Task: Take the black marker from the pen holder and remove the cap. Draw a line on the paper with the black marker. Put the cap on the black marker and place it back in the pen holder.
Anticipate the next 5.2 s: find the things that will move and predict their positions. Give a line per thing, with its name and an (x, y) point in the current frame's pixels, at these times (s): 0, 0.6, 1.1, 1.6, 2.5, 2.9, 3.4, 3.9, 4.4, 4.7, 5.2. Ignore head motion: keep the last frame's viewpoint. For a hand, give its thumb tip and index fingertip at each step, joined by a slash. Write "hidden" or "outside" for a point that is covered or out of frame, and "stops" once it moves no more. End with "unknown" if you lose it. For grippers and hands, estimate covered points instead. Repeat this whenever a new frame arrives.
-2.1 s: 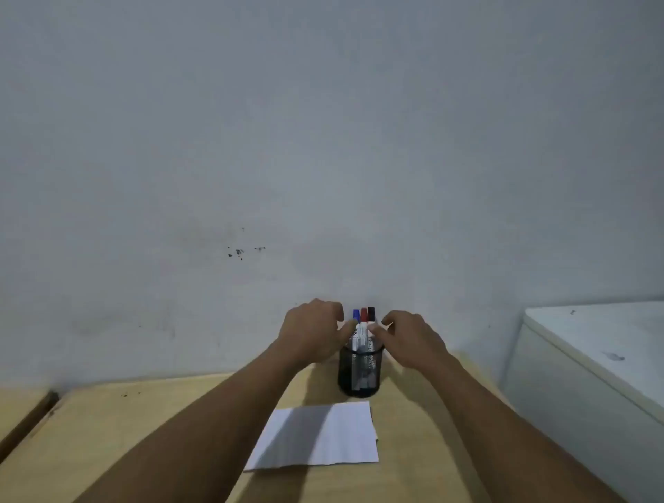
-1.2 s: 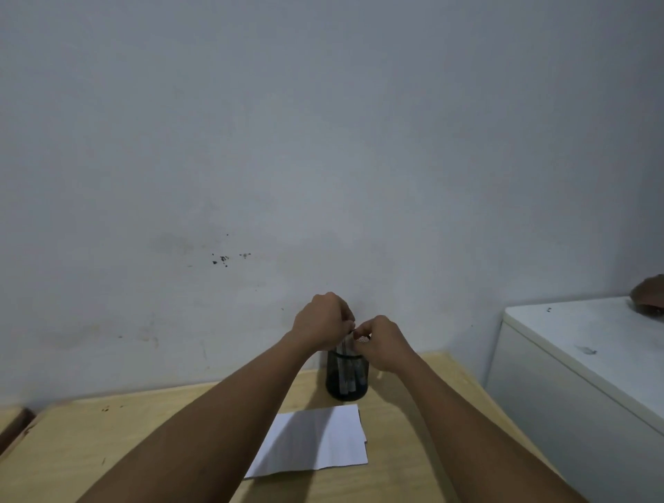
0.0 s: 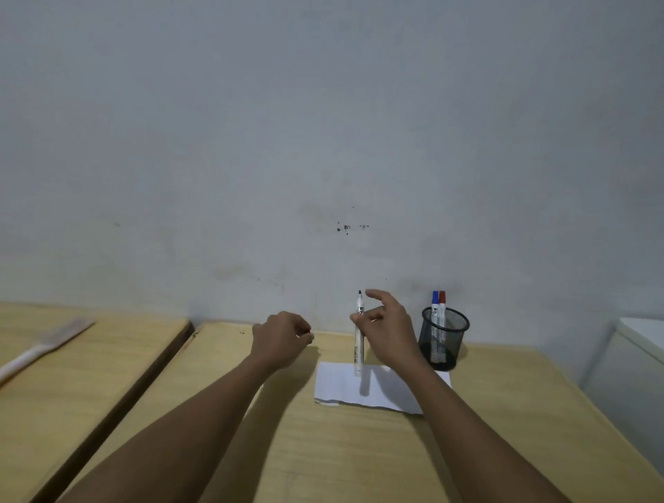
black marker: (359, 334) (377, 322) (352, 336) (351, 337) (348, 340) (371, 316) (400, 302) (433, 268) (445, 250) (454, 253) (453, 286)
black marker cap: (364, 311) (305, 351) (305, 354) (305, 354) (305, 354) (305, 354) (327, 314) (375, 287) (385, 269) (396, 268) (428, 275)
left hand: (312, 332)/(310, 329) (311, 358)/(302, 337) (318, 399)/(323, 387) (317, 406)/(323, 377) (318, 409)/(323, 377) (316, 354)/(302, 332) (327, 320)/(328, 313) (377, 294)/(380, 283) (382, 267)/(393, 272) (395, 271)/(402, 267) (444, 275)/(437, 267)
right hand: (354, 314)/(360, 296) (346, 322)/(343, 321) (325, 346)/(328, 355) (322, 347)/(326, 359) (320, 353)/(321, 364) (343, 318)/(341, 330) (371, 294)/(361, 309) (396, 263)/(385, 284) (421, 248)/(406, 254) (432, 247)/(420, 254) (434, 286)/(438, 277)

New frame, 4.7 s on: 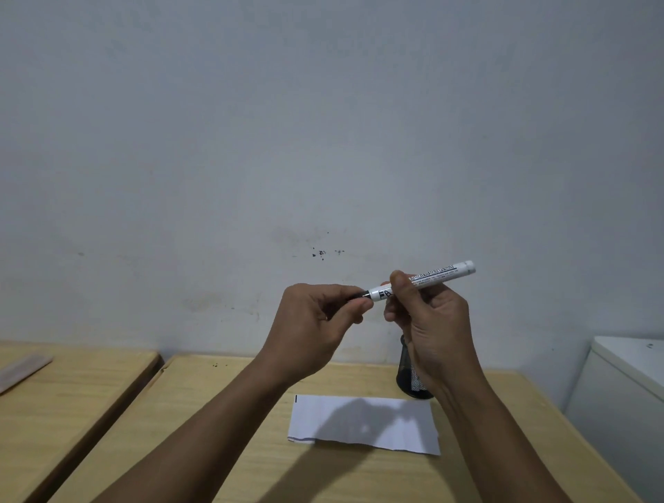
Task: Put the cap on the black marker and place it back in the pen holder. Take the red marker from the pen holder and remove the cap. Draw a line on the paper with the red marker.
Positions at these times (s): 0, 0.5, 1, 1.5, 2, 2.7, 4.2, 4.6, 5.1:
black marker: (420, 281) (425, 313) (434, 330) (430, 350) (426, 356) stops
black marker cap: (364, 297) (400, 302) (439, 296) (430, 323) (424, 321) stops
red marker: (420, 354) (420, 354) (420, 354) (425, 352) (414, 288) (374, 307) (333, 367) (333, 376) (331, 376)
red marker cap: (420, 320) (420, 320) (420, 320) hidden hidden (324, 302) (263, 383) stops
left hand: (364, 300)/(370, 296) (416, 301)/(409, 293) (426, 322)/(425, 303) (428, 319)/(427, 314) (402, 258)/(402, 254) (322, 292)/(326, 297) (297, 416)/(302, 407) (292, 426)/(296, 421) (292, 425)/(297, 421)
right hand: (398, 276)/(388, 282) (408, 312)/(411, 303) (434, 310)/(436, 282) (438, 324)/(426, 308) (427, 298)/(425, 293) (343, 305)/(343, 298) (306, 373)/(305, 375) (305, 382)/(306, 389) (302, 382)/(304, 389)

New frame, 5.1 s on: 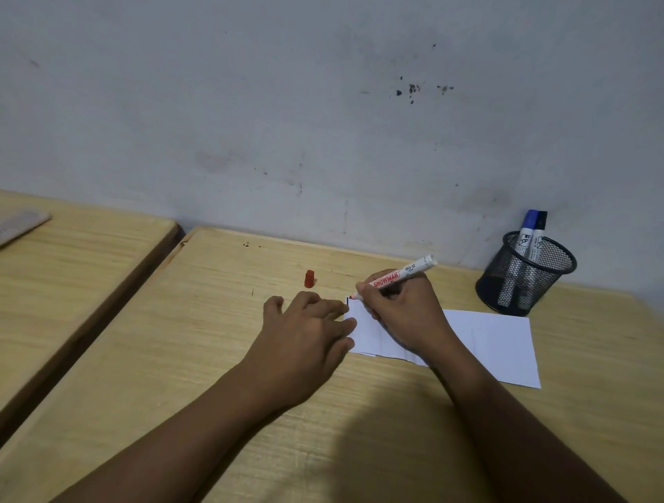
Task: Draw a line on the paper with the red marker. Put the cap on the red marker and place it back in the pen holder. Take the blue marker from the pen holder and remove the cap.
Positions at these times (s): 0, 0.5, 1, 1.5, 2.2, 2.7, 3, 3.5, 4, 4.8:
red marker: (394, 277) (393, 280) (439, 252) (543, 235) outside outside (643, 213) (548, 263) (538, 265) (538, 265)
red marker cap: (309, 278) (309, 278) (346, 264) (400, 242) outside outside outside (559, 222) (556, 222) (551, 222)
blue marker: (518, 258) (518, 258) (518, 258) (518, 258) (518, 258) (518, 258) (518, 258) (525, 259) (573, 156) (614, 194)
blue marker cap: (530, 219) (530, 219) (530, 219) (530, 219) (530, 219) (530, 219) (530, 219) (533, 221) (570, 106) (493, 169)
left hand: (349, 336)/(351, 328) (349, 335)/(350, 330) (345, 296)/(327, 274) (400, 243)/(399, 238) outside outside (577, 217)/(566, 185) (536, 233)/(547, 209) (586, 117)/(598, 74) (504, 149)/(497, 146)
right hand: (360, 282)/(361, 290) (358, 288)/(362, 303) (400, 250)/(393, 258) (484, 225)/(469, 238) outside outside (638, 192)/outside (554, 230)/(561, 204) (603, 190)/(603, 170) (573, 173)/(574, 174)

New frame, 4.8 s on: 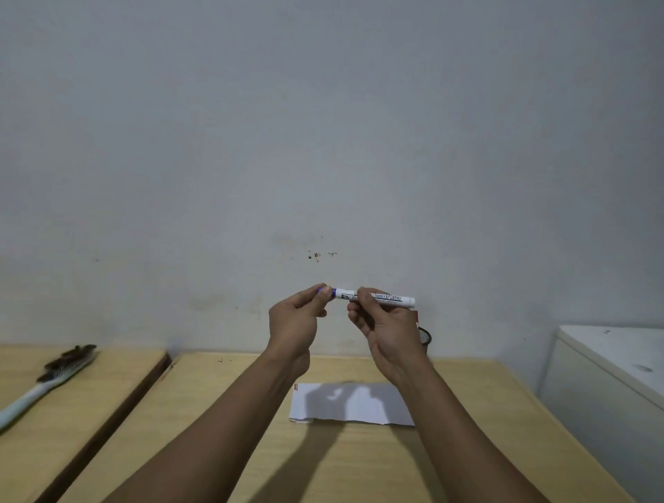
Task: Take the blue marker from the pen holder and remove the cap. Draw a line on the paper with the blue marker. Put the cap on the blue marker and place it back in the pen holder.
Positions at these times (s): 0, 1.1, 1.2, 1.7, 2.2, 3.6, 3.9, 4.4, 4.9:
blue marker: (373, 298) (350, 342) (349, 347) (327, 363) (325, 364) (378, 314) (406, 296) (425, 279) (428, 291)
blue marker cap: (331, 294) (273, 370) (273, 370) (273, 370) (273, 370) (321, 322) (356, 305) (389, 284) (436, 262)
left hand: (329, 287)/(329, 285) (279, 369)/(269, 345) (288, 370)/(276, 345) (290, 400)/(295, 400) (291, 400)/(298, 395) (324, 327)/(323, 320) (360, 310)/(360, 304) (392, 289)/(389, 277) (417, 292)/(413, 272)
right hand: (359, 292)/(357, 292) (335, 344)/(339, 343) (330, 344)/(336, 348) (304, 372)/(307, 378) (302, 372)/(303, 377) (351, 313)/(347, 320) (373, 295)/(367, 305) (407, 273)/(400, 297) (430, 279)/(432, 260)

